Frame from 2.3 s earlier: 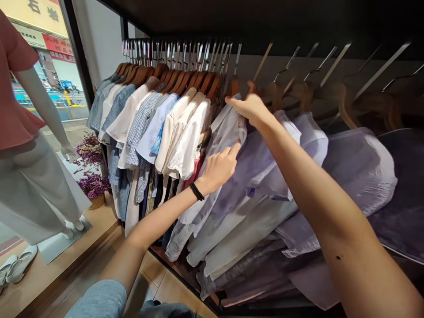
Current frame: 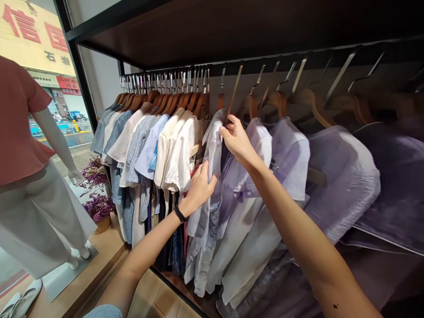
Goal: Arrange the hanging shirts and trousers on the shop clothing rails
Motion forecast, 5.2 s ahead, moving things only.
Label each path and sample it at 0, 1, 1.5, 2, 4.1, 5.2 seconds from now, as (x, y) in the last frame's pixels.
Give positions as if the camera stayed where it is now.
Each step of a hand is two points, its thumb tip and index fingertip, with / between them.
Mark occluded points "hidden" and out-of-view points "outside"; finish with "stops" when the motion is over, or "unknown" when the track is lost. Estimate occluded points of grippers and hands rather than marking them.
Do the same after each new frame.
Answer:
pale patterned shirt dress: (207, 185) (225, 189) stops
pale lilac short-sleeved shirt: (240, 172) (252, 173) (264, 180) stops
lilac short-sleeved shirt: (286, 159) (286, 174) (301, 184) stops
light purple crinkled blouse: (338, 181) (338, 181) (341, 196) (335, 216) outside outside
dark purple patterned blouse: (394, 190) (394, 190) (394, 190) (354, 195) outside outside
white trousers on clip hanger: (258, 256) (258, 256) (258, 256) (258, 256) (259, 239) outside
left hand: (212, 172)/(209, 159) (265, 139)/(264, 133) (374, 139)/(376, 121) outside/(410, 141) (279, 264)/(277, 252) outside
right hand: (219, 129)/(222, 115) (286, 142)/(281, 144) outside (375, 212)/(368, 207) unknown

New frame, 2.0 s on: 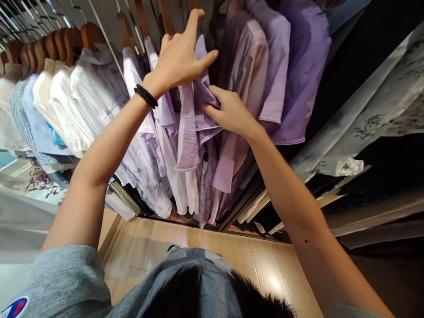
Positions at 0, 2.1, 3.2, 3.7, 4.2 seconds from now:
light purple crinkled blouse: (187, 119) (167, 111) (167, 111) (185, 96) (167, 109)
dark purple patterned blouse: (205, 97) (213, 84) stops
white trousers on clip hanger: (191, 190) (184, 163) (183, 193) stops
left hand: (218, 51)/(207, 24) (198, 172)/(199, 165) (209, 179)/(220, 175) (208, 146)/(206, 142) (177, 135)/(165, 120)

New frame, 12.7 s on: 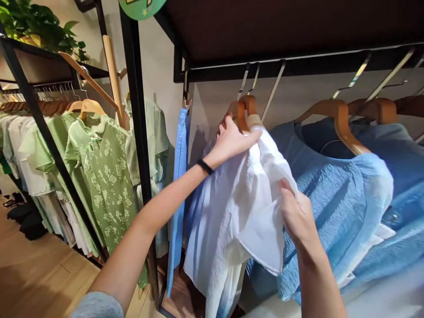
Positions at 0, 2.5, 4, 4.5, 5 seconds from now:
white round-neck blouse: (222, 203) (170, 150) (212, 172) stops
white tie-collar blouse: (268, 194) (215, 171) (229, 193) stops
beige trousers on clip hanger: hidden (237, 289) (251, 307) outside outside
light blue crinkled blouse: (335, 203) (335, 203) (335, 203) (309, 233) (293, 208)
left hand: (256, 132)/(229, 117) (205, 135)/(203, 129) (266, 123)/(258, 121) (331, 143)/(330, 136) (322, 149)/(313, 124)
right hand: (279, 183)/(269, 184) (228, 209)/(230, 216) (226, 208)/(223, 211) (234, 220)/(234, 225) (279, 271)/(265, 258)

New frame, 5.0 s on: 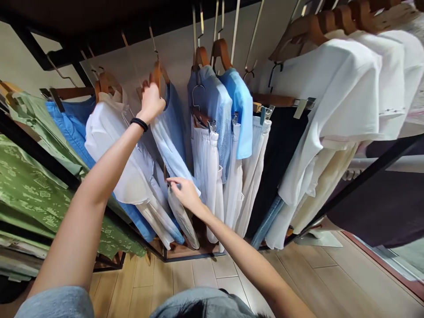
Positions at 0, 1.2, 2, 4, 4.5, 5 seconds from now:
white round-neck blouse: (95, 137) (95, 137) (95, 137) (101, 158) (109, 158) (117, 181)
white tie-collar blouse: (126, 159) (126, 159) (126, 159) (124, 133) (124, 129) (108, 143)
beige trousers on clip hanger: (182, 216) (225, 234) stops
dusty blue shirt: (215, 110) (209, 137) (141, 120) (141, 120) (141, 120) hidden
bright blue short-sleeved shirt: (240, 110) (239, 122) (227, 125) (118, 152) (118, 152) hidden
blue trousers on clip hanger: (73, 133) (73, 133) (73, 133) (93, 171) (100, 168) (82, 164)
left hand: (170, 96)/(163, 79) (200, 89)/(201, 71) (219, 90)/(211, 90) (90, 144)/(89, 135) (94, 149)/(89, 134) (114, 143)/(103, 129)
right hand: (174, 181)/(169, 179) (230, 154)/(244, 138) (260, 135)/(276, 121) (103, 150)/(121, 125) (114, 146)/(122, 143) (101, 164)/(104, 162)

